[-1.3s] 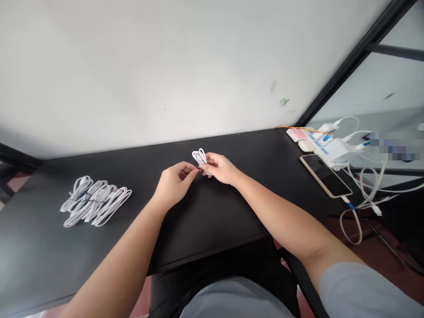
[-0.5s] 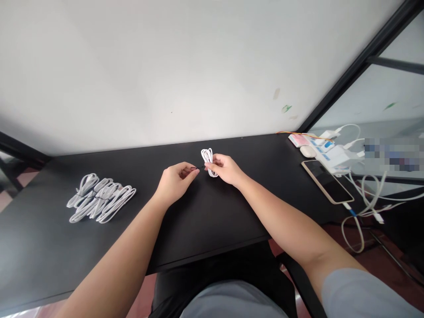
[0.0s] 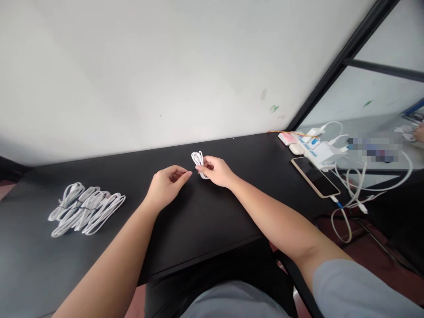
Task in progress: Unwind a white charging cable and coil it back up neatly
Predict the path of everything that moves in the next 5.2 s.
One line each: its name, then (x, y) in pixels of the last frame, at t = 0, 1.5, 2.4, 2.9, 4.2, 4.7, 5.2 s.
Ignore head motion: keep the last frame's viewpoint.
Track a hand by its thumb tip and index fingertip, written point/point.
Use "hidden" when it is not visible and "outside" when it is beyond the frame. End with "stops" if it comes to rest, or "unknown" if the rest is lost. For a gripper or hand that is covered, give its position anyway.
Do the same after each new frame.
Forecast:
left hand: (191, 174)/(187, 176) (185, 168)/(187, 175) (185, 172)/(186, 170) (185, 175)/(187, 175) (192, 181)/(191, 179) (192, 181)/(193, 181) (193, 186)/(192, 183)

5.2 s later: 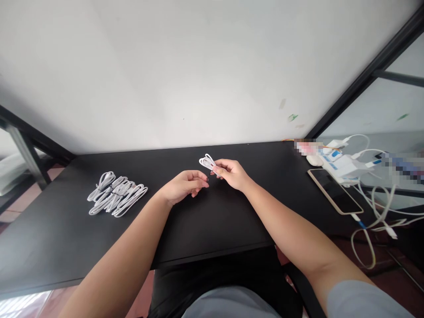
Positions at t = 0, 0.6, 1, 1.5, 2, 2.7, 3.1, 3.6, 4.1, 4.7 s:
black twist tie: (210, 178) (210, 177) (209, 176) (208, 173) (206, 178) (207, 168) stops
left hand: (207, 185)/(206, 182) (210, 183)/(209, 181) (210, 181)/(207, 180) (205, 176)/(201, 177) (208, 183)/(198, 183) (204, 174)/(202, 172) (205, 170)/(203, 176) (207, 174)/(205, 170) (203, 174)/(205, 173) (201, 170)/(200, 176)

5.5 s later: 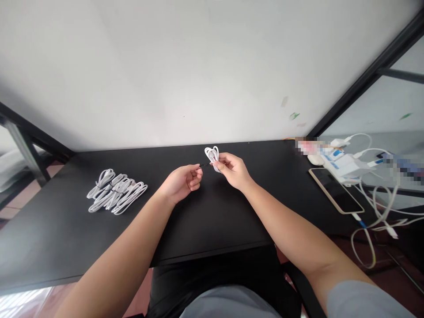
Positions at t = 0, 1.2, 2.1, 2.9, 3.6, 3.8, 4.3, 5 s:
white charging cable: (213, 158) (213, 161) (210, 162) (208, 164) (209, 163) (205, 171) (214, 162) (213, 172)
black twist tie: (205, 165) (205, 168) (208, 168) (204, 166) (208, 171) (197, 176) (198, 175) hidden
left hand: (201, 165)/(201, 174) (204, 169)/(201, 175) (206, 171)/(208, 172) (201, 167)/(201, 172) (207, 172)/(206, 174) (202, 169)/(202, 168) (198, 172)/(195, 174) (207, 167)/(207, 172)
right hand: (214, 163)/(212, 160) (213, 165)/(210, 163) (209, 170)/(209, 164) (209, 172)/(207, 166) (210, 169)/(213, 164) (208, 176)/(206, 170) (217, 168)/(216, 164) (209, 178)/(206, 171)

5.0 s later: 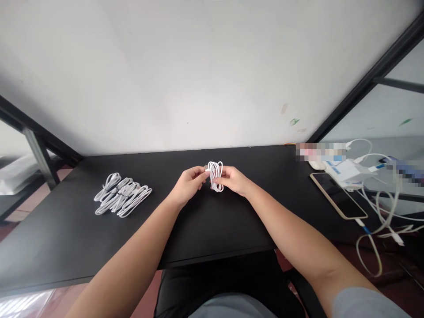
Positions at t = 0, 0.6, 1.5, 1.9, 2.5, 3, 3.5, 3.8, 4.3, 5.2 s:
white charging cable: (215, 176) (220, 173) (214, 171) (211, 168) (211, 175) (206, 173) (203, 170) (199, 162) (204, 176) (213, 183)
left hand: (210, 172)/(210, 176) (204, 166)/(203, 169) (174, 155)/(176, 160) (166, 153)/(168, 157) (170, 154)/(173, 157) (173, 155)/(175, 159) (153, 159)/(153, 160) (139, 161)/(138, 162) (131, 163)/(129, 163) (203, 164)/(202, 162)
right hand: (211, 182)/(209, 175) (215, 171)/(212, 168) (219, 175)/(221, 168) (223, 165)/(224, 173) (223, 176)/(227, 175) (225, 165)/(223, 172) (232, 163)/(230, 172) (241, 155)/(235, 163) (270, 137)/(258, 139) (233, 162)/(232, 171)

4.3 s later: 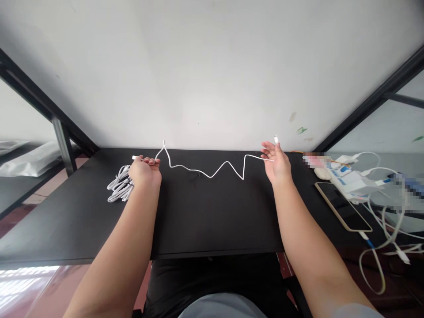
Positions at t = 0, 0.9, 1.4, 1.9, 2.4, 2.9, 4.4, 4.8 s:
white charging cable: (211, 175) (220, 182) (219, 183) (221, 175) (224, 169) (224, 171) (223, 184) (222, 187)
left hand: (144, 157)/(143, 156) (212, 163)/(210, 162) (212, 163)/(210, 162) (211, 167)/(215, 163) (210, 172)/(217, 172) (212, 173)/(218, 173) (205, 173)/(213, 162) (209, 173)/(202, 183)
right hand: (277, 143)/(265, 144) (240, 164)/(239, 172) (239, 165)/(239, 172) (235, 166)/(224, 160) (236, 166)/(224, 172) (238, 166)/(224, 170) (237, 164)/(228, 161) (240, 168)/(233, 169)

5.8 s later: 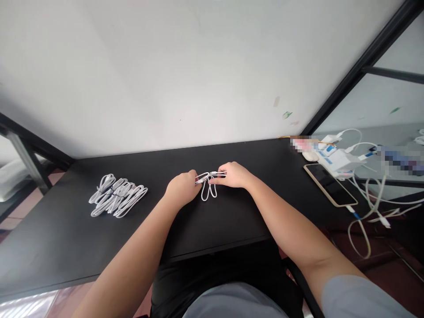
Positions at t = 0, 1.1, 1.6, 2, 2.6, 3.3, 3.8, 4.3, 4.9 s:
white charging cable: (209, 181) (209, 166) (209, 170) (211, 172) (214, 176) (212, 175) (217, 167) (214, 175) (209, 183)
black twist tie: hidden hidden (173, 185) (173, 185) (173, 185) (173, 185) (184, 178) (195, 171) (199, 168)
left hand: (199, 182)/(196, 183) (200, 161)/(197, 169) (215, 179)/(212, 175) (213, 182)/(211, 180) (214, 183)/(212, 190) (216, 181)/(210, 188) (181, 182)/(182, 179) (193, 172)/(196, 171) (198, 170)/(200, 166)
right hand: (210, 185)/(222, 181) (214, 160)/(211, 169) (207, 171)/(204, 171) (203, 186)/(201, 167) (206, 174)/(208, 175) (208, 170)/(213, 174) (216, 160)/(220, 163) (211, 166)/(216, 170) (206, 175)/(208, 178)

